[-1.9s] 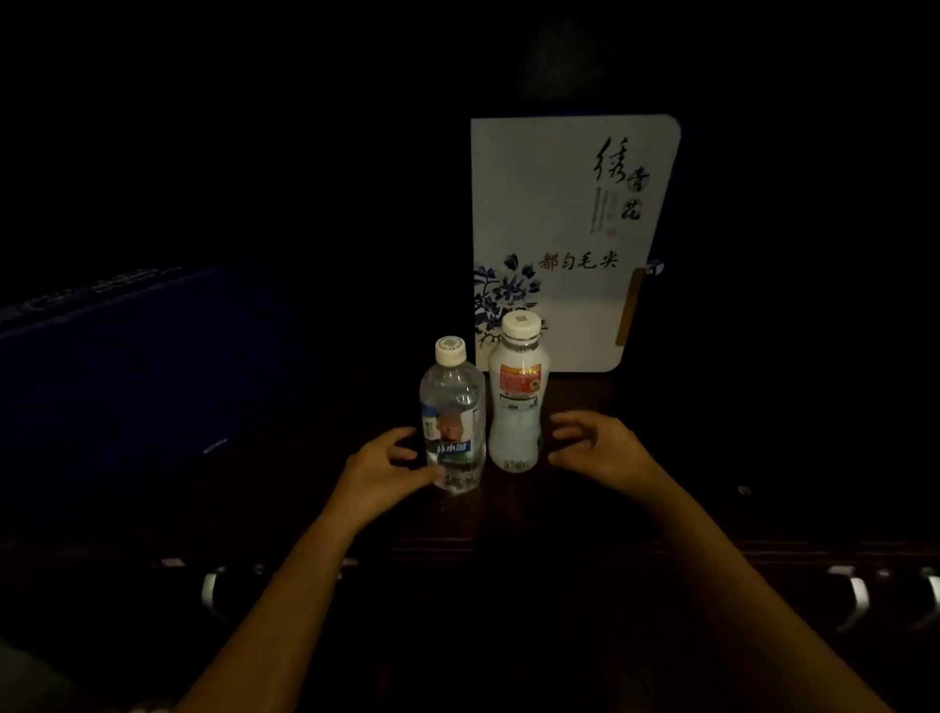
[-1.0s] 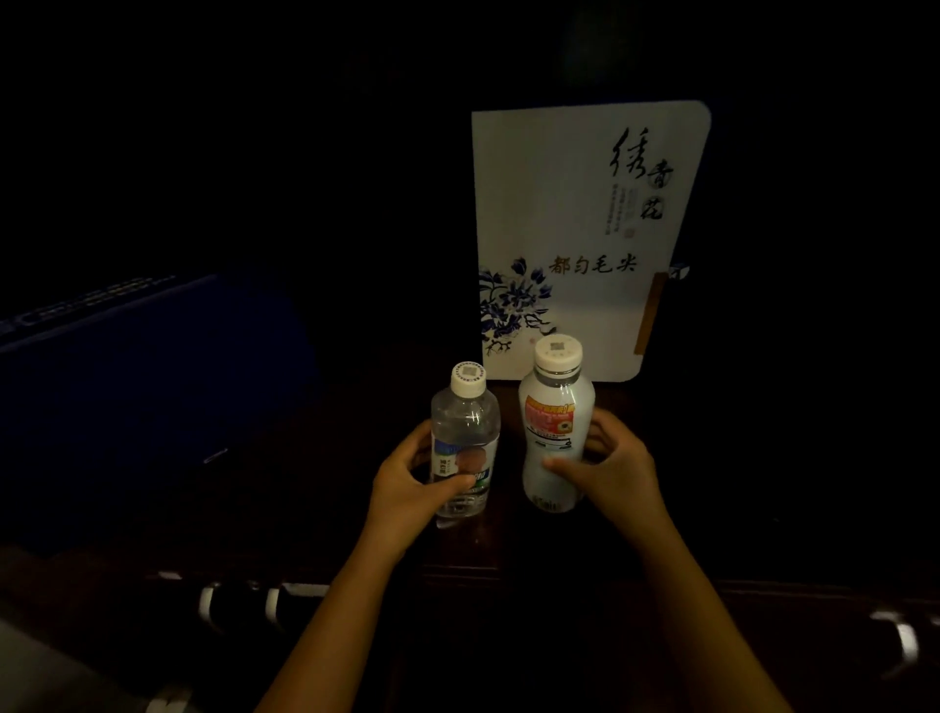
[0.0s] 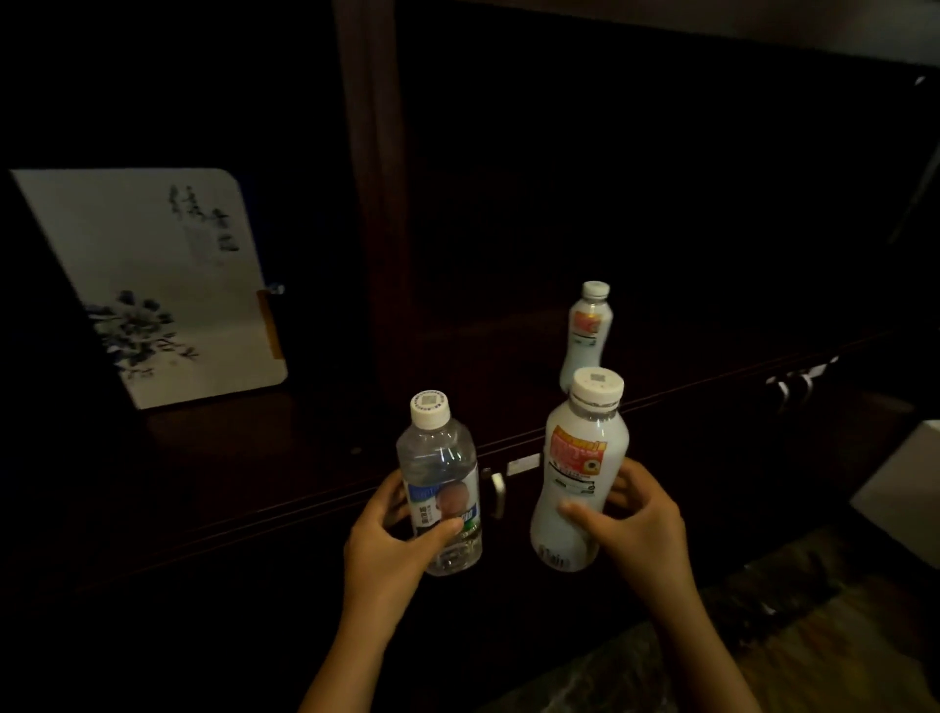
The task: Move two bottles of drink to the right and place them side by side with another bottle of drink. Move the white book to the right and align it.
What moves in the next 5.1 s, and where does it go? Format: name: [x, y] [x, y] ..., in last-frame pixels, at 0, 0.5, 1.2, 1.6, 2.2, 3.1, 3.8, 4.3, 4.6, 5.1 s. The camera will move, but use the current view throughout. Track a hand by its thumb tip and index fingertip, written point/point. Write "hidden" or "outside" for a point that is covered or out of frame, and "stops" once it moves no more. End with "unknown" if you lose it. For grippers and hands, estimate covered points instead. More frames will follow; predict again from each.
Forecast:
clear plastic bottle with blue label: [441, 488] [517, 380] [530, 357] stops
white drink bottle: [580, 472] [668, 355] [633, 318] [623, 323] [626, 324] [633, 324] hidden hidden hidden hidden
white book-shaped box with blue flowers: [169, 287] [169, 287] [169, 287] [169, 287] [169, 287] [169, 287] [169, 287] [169, 287] [176, 280] [190, 293]
left hand: [467, 522]/[425, 462] [536, 404]/[497, 370] [547, 371]/[514, 347] [545, 374]/[516, 347] [549, 374]/[524, 347] [484, 452]/[446, 409] [147, 504]/[99, 455] [74, 374]/[17, 333] [76, 288]/[6, 246] [103, 293]/[64, 268]
right hand: [568, 510]/[593, 459] [647, 387]/[671, 353] [617, 346]/[629, 323] [608, 357]/[617, 331] [607, 356]/[616, 331] [549, 423]/[565, 381] [276, 468]/[294, 405] [212, 334]/[247, 290] [232, 258]/[284, 222] [254, 273]/[293, 244]

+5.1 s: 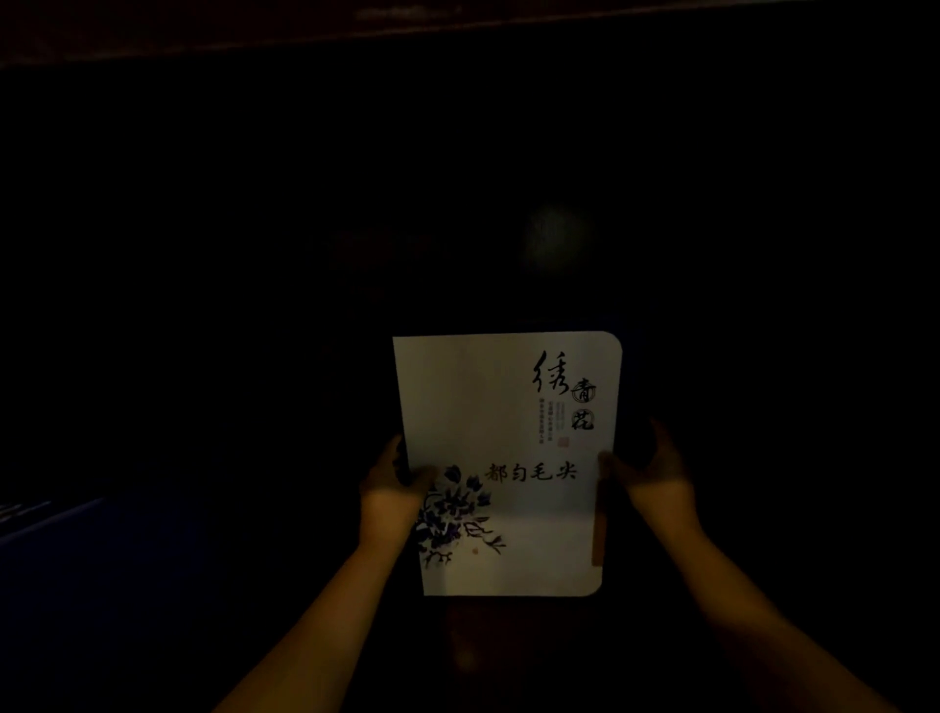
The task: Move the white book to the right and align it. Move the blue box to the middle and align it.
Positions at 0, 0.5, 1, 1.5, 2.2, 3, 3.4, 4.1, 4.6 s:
white book-shaped box with blue flowers: [511, 465] [512, 471] [514, 583] [531, 705] outside outside stops
dark blue gift box: [96, 603] [96, 603] [96, 603] [96, 603] [96, 603] [96, 603] [96, 603] [55, 618] [149, 655]
left hand: [437, 469]/[404, 432] [437, 478]/[406, 444] [389, 584]/[351, 523] [361, 700]/[316, 613] outside/[310, 639] outside outside outside outside
right hand: [599, 454]/[648, 415] [609, 468]/[658, 434] [644, 569]/[701, 517] [714, 686]/[780, 612] [711, 692]/[776, 605] outside outside outside outside

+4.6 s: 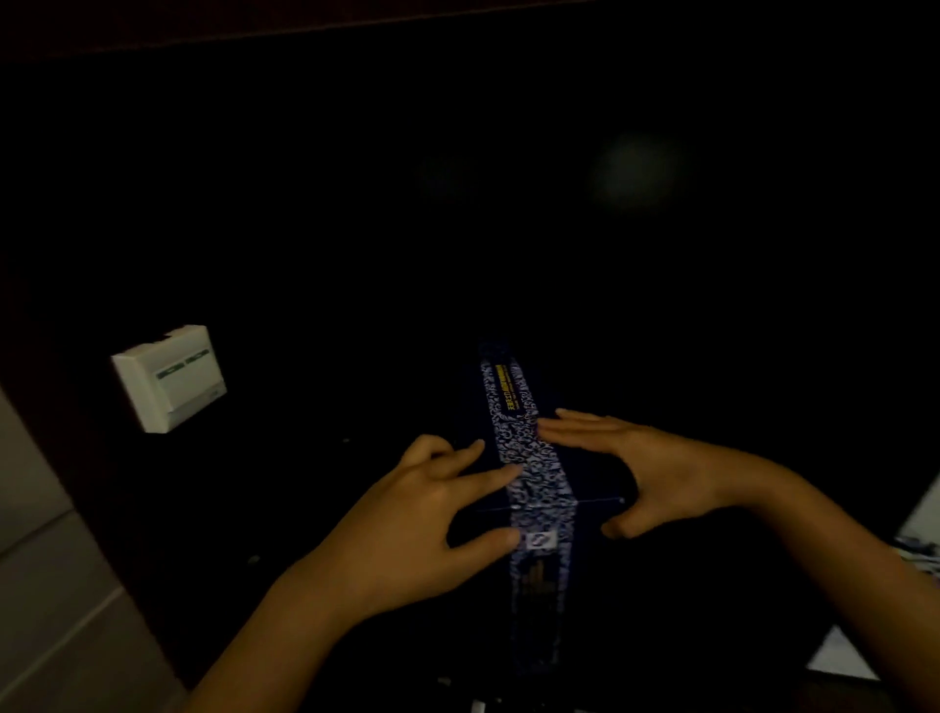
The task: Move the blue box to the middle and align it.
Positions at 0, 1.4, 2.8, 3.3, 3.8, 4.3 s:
dark blue gift box: [532, 492] [520, 498] [522, 507] [514, 501] [462, 451] [462, 451]
left hand: [522, 544]/[531, 455] [544, 470]/[533, 379] [468, 495]/[442, 416] [473, 492]/[447, 411] outside outside
right hand: [592, 530]/[539, 420] [668, 489]/[674, 410] [663, 491]/[685, 420] [666, 490]/[689, 418] outside unknown

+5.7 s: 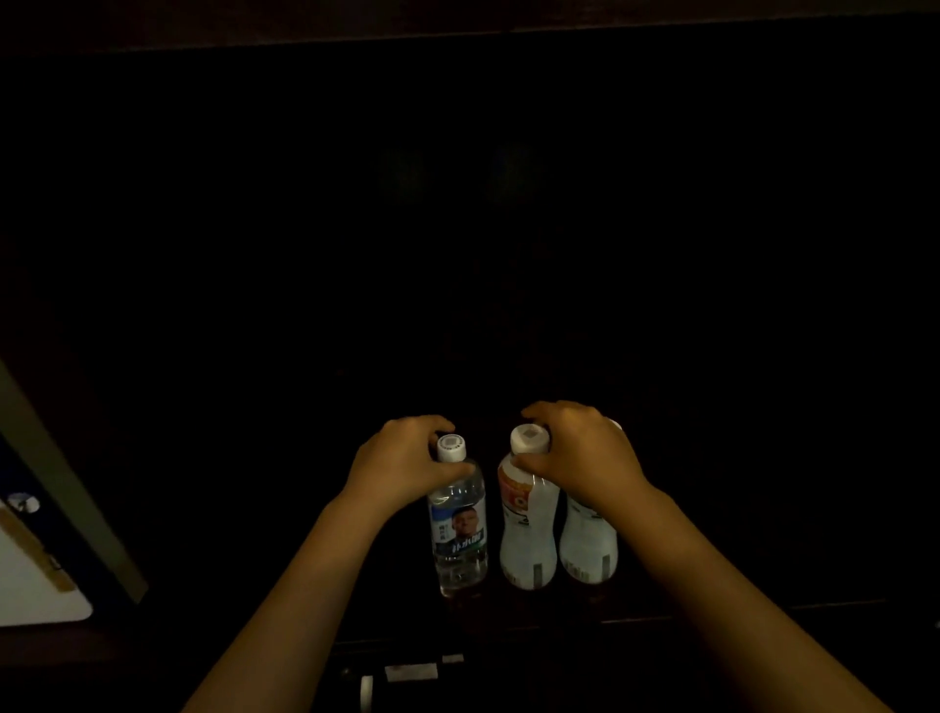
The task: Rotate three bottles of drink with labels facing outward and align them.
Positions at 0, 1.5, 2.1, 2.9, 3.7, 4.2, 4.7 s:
clear plastic bottle with blue label: [458, 520] [435, 526] stops
white drink bottle: [529, 509] [516, 517] [516, 515] [507, 515] stops
left hand: [468, 464]/[451, 427] [439, 463]/[446, 422] [442, 459]/[441, 440] [389, 558]/[374, 521] stops
right hand: [511, 450]/[521, 399] [495, 467]/[485, 401] [503, 466]/[483, 408] [584, 434]/[589, 405] [583, 458]/[589, 397] [594, 457]/[590, 401] [610, 514]/[629, 422]

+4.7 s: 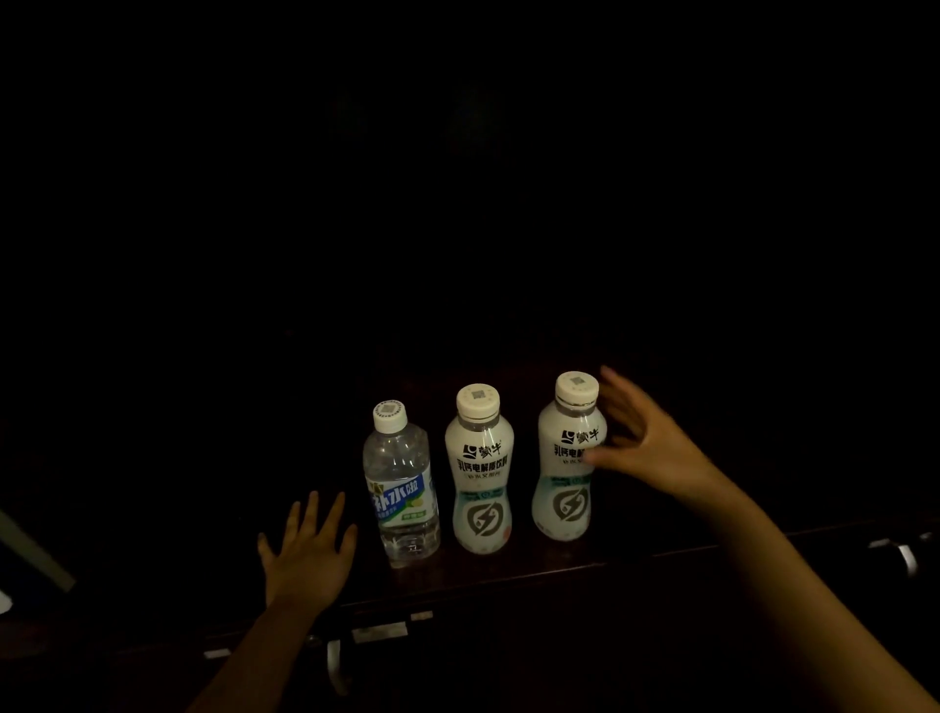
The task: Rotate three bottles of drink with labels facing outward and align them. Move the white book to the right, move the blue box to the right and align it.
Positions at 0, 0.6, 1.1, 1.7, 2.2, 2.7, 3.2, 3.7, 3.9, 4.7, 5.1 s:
white drink bottle: [568, 457] [560, 459] [543, 463] [529, 465] [529, 464] [525, 469] [525, 469] [525, 469] hidden hidden hidden
left hand: [351, 523]/[335, 486] [350, 523]/[334, 486] [351, 523]/[333, 486] [350, 523]/[333, 487] [354, 505]/[342, 490] [300, 521]/[272, 464] outside unknown
right hand: [579, 462]/[597, 370] [562, 505]/[568, 459] [543, 509]/[551, 462] [531, 512]/[539, 468] [530, 508]/[536, 462] [518, 547]/[533, 488] outside outside outside outside outside

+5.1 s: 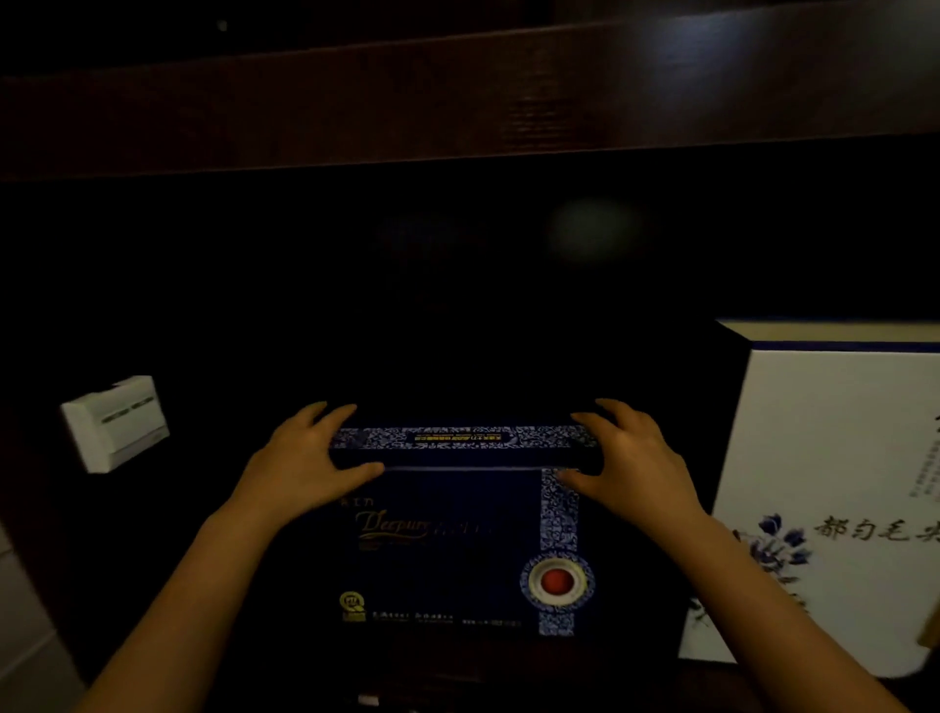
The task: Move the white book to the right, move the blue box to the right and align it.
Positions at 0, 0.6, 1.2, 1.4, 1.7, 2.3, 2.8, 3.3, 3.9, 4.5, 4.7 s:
white book-shaped box with blue flowers: [830, 500] [830, 500] [830, 500] [830, 500] [830, 500] [830, 500] [830, 500] [830, 500] [862, 498] [827, 494] [816, 492]
dark blue gift box: [455, 529] [464, 530] [458, 527] [459, 529] [458, 528] [465, 531] [488, 537] [499, 544] stops
left hand: [376, 470]/[346, 402] [380, 497]/[355, 428] [380, 501]/[356, 432] [381, 500]/[357, 431] [381, 499]/[358, 429] [386, 501]/[363, 432] [411, 502]/[387, 431] [532, 471]/[478, 405] [738, 405]/[703, 341] [704, 394]/[679, 336] [696, 393]/[671, 336]
right hand: [559, 474]/[576, 404] [558, 485]/[583, 433] [561, 485]/[586, 443] [563, 484]/[587, 444] [563, 483]/[589, 448] [572, 485]/[600, 455] [603, 493]/[630, 458] [886, 541]/[913, 510] outside [935, 514]/outside [922, 512]/outside

